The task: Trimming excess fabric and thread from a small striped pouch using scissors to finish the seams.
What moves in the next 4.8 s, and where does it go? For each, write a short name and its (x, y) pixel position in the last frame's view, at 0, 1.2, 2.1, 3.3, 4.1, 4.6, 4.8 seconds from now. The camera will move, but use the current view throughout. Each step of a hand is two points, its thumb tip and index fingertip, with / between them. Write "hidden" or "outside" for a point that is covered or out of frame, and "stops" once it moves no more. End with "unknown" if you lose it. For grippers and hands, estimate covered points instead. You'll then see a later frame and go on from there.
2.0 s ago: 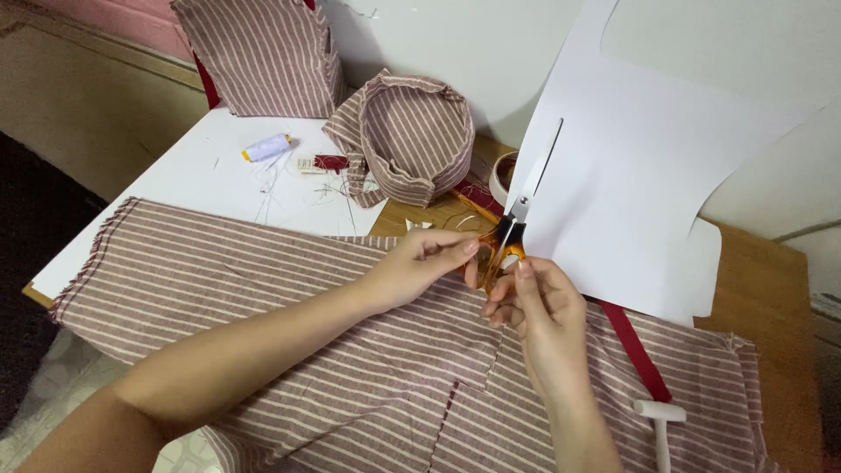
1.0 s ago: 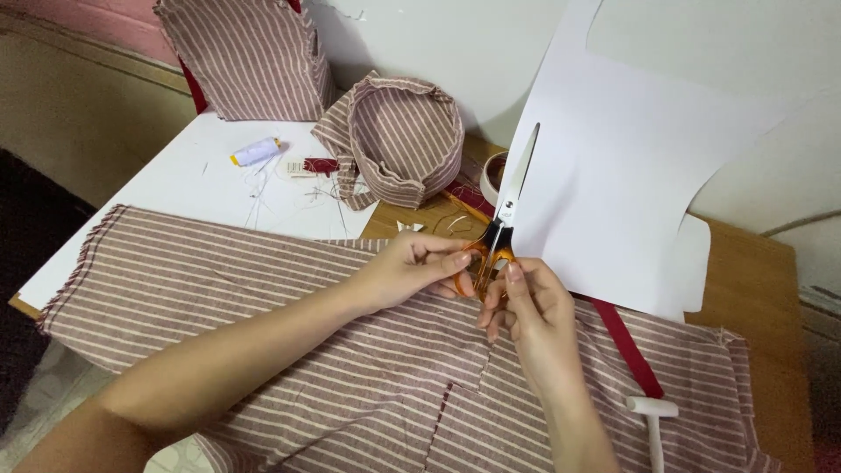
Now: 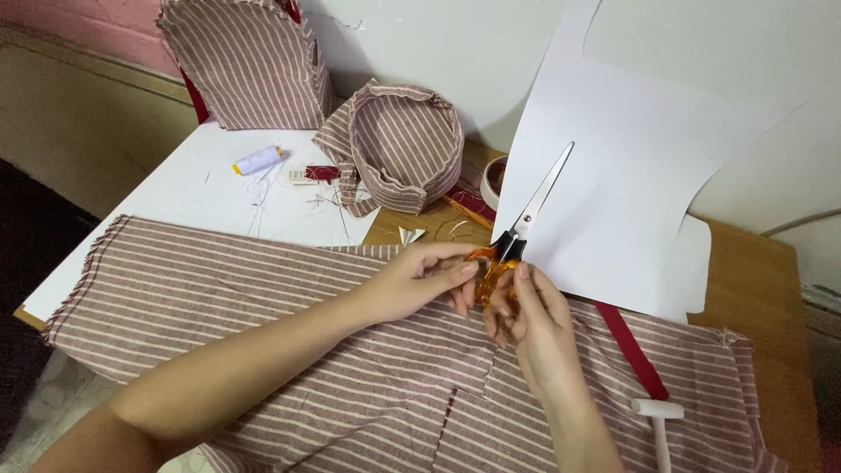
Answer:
orange-handled scissors: (518, 233) (513, 218) (562, 286) (461, 204) (329, 108) (200, 8) (175, 10)
left hand: (471, 277)/(494, 260) (474, 275)/(488, 248) (477, 286)/(490, 270) (459, 257)/(468, 241) (314, 138)/(341, 176) (220, 53)/(139, 75) (202, 51)/(96, 40)
right hand: (520, 270)/(494, 286) (508, 280)/(524, 253) (503, 285)/(508, 258) (497, 288)/(506, 276) (510, 280)/(501, 279) (509, 279)/(496, 280) (503, 281)/(492, 283)

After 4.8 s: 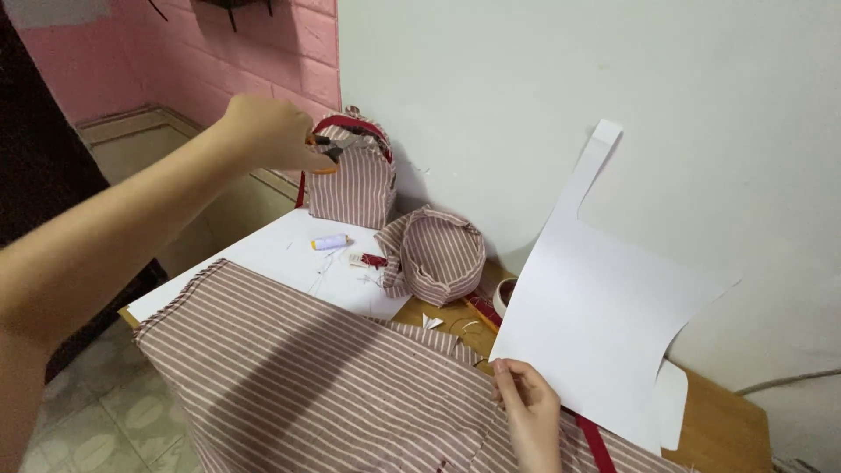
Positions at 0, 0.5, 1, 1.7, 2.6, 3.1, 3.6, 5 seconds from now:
orange-handled scissors: (331, 148) (331, 135) (327, 123) (351, 115) (523, 372) (560, 372) (551, 363) (529, 355)
left hand: (337, 170)/(282, 154) (331, 154)/(299, 127) (321, 133)/(302, 107) (327, 132)/(326, 112) (489, 362)/(498, 373) (405, 292)/(421, 290) (332, 241)/(331, 234) (330, 232)/(335, 234)
right hand: (497, 367)/(488, 368) (493, 365)/(484, 367) (491, 365)/(484, 363) (490, 364)/(481, 367) (505, 372)/(507, 334) (535, 362)/(530, 335) (527, 363)/(527, 330) (508, 387)/(519, 327)

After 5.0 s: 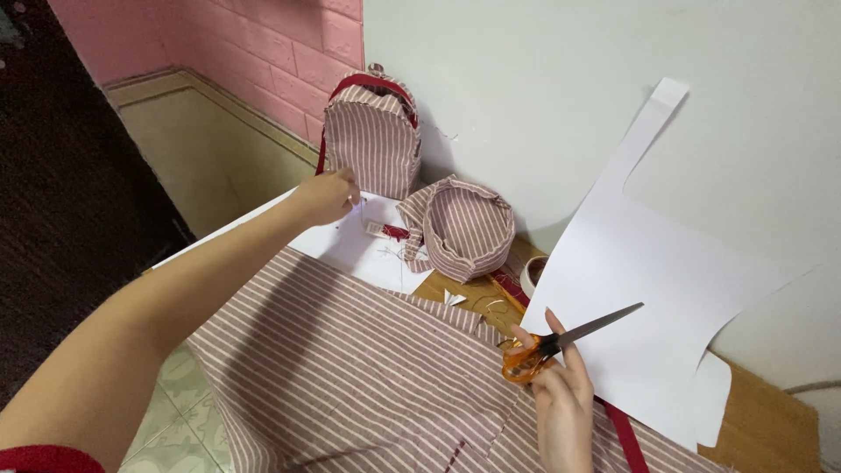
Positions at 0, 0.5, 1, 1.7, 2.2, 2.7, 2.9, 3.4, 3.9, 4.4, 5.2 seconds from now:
orange-handled scissors: (557, 342) (557, 341) (559, 338) (581, 321) (600, 352) (630, 358) (626, 365) (516, 369) (599, 359) (570, 327) (555, 325)
round striped fabric pouch: (469, 230) (469, 230) (469, 230) (471, 224) (536, 259) (555, 280) (554, 287) (521, 285) (518, 267) (495, 233) (507, 243)
left hand: (350, 202)/(355, 204) (354, 206)/(371, 205) (354, 208)/(372, 204) (457, 282)/(462, 261) (485, 313)/(493, 304) (490, 325)/(499, 319) (495, 323)/(513, 314) (466, 258)/(486, 259) (448, 268)/(463, 250) (428, 249)/(435, 209) (451, 290)/(443, 238)
right hand: (532, 374)/(548, 311) (535, 371)/(545, 311) (531, 364)/(555, 309) (536, 360)/(593, 313) (553, 359)/(582, 344) (553, 347)/(593, 336) (547, 353)/(587, 337) (531, 386)/(528, 342) (550, 345)/(597, 322) (531, 358)/(584, 319) (529, 360)/(570, 317)

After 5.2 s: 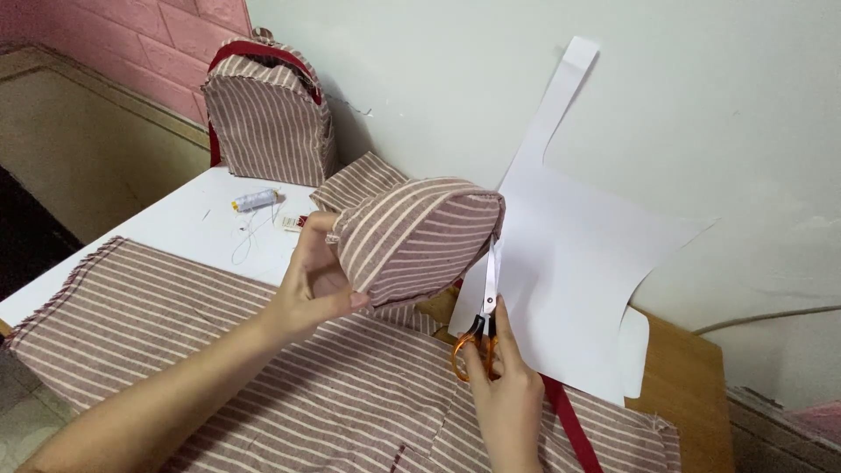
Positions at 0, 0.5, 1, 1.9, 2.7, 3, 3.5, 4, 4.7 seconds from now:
orange-handled scissors: (488, 310) (488, 309) (498, 308) (486, 309) (499, 311) (521, 317) (542, 340) (538, 373) (511, 384)
round striped fabric pouch: (418, 240) (417, 241) (411, 237) (415, 243) (411, 241) (412, 237) (435, 276) (445, 285) (439, 304)
left hand: (366, 297)/(350, 238) (366, 295)/(345, 237) (361, 293)/(340, 237) (368, 311)/(349, 258) (365, 306)/(344, 245) (341, 254)/(338, 200) (357, 256)/(386, 224) (410, 312)/(402, 217) (413, 325)/(410, 259)
right hand: (465, 350)/(502, 300) (470, 349)/(503, 301) (475, 347)/(513, 298) (474, 349)/(502, 299) (482, 351)/(515, 302) (483, 343)/(515, 308) (492, 333)/(508, 333) (483, 349)/(525, 348) (453, 356)/(497, 347)

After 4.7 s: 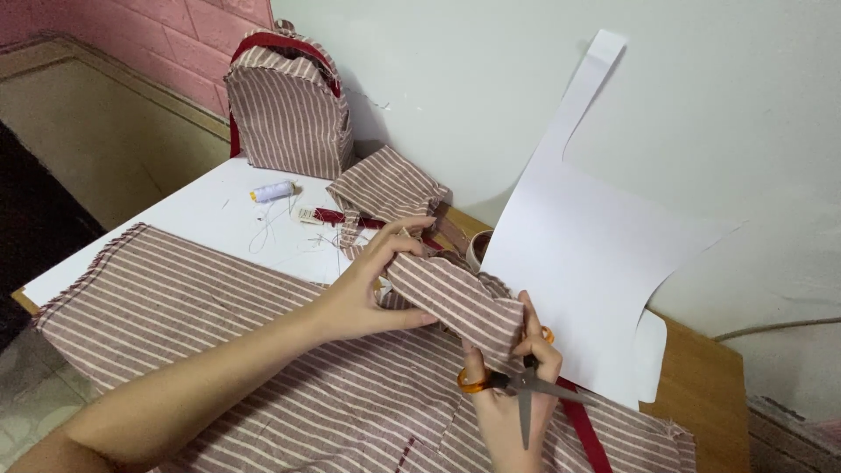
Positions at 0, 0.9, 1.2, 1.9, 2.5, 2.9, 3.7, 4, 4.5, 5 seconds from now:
orange-handled scissors: (526, 382) (539, 396) (519, 408) (452, 389) (497, 392) (524, 358) (506, 333) (537, 340) (540, 348) (570, 356)
round striped fabric pouch: (455, 300) (457, 306) (466, 289) (464, 280) (446, 252) (383, 266) (390, 348) (428, 322) (474, 270) (394, 197)
left hand: (428, 319)/(427, 253) (433, 325)/(413, 277) (435, 305)/(414, 231) (411, 268)/(420, 277) (378, 229)/(403, 213) (330, 274)/(381, 219) (390, 264)/(421, 279) (388, 229)/(433, 253) (415, 275)/(426, 242) (377, 229)/(378, 211)
right hand: (468, 352)/(513, 345) (481, 353)/(528, 362) (501, 362)/(523, 373) (444, 368)/(469, 356) (447, 356)/(495, 340) (462, 349)/(507, 316) (472, 346)/(474, 321) (491, 345)/(494, 319) (480, 339)/(507, 327) (513, 336)/(567, 316)

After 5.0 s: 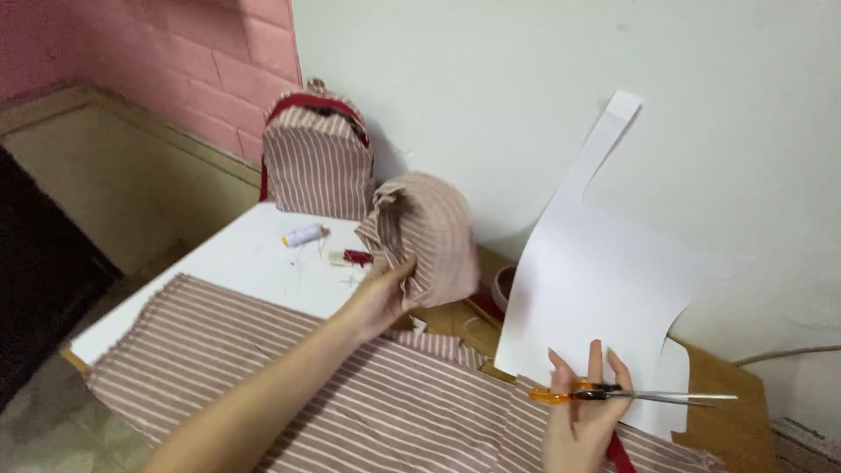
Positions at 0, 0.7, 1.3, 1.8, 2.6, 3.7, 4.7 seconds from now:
orange-handled scissors: (611, 393) (512, 338) (511, 334) (558, 332) (564, 329) (607, 337) (489, 316)
round striped fabric pouch: (424, 239) (404, 246) (419, 273) (468, 307) (480, 318) (491, 301) (407, 260)
left hand: (411, 272)/(408, 251) (426, 285)/(449, 283) (431, 306)/(450, 303) (432, 281)/(437, 257) (436, 283)/(450, 271) (441, 281)/(454, 271) (431, 287)/(445, 298)
right hand: (555, 375)/(604, 353) (472, 367)/(541, 319) (486, 370)/(526, 319) (524, 347)/(525, 328) (538, 346)/(548, 322) (566, 349)/(588, 322) (480, 366)/(505, 318)

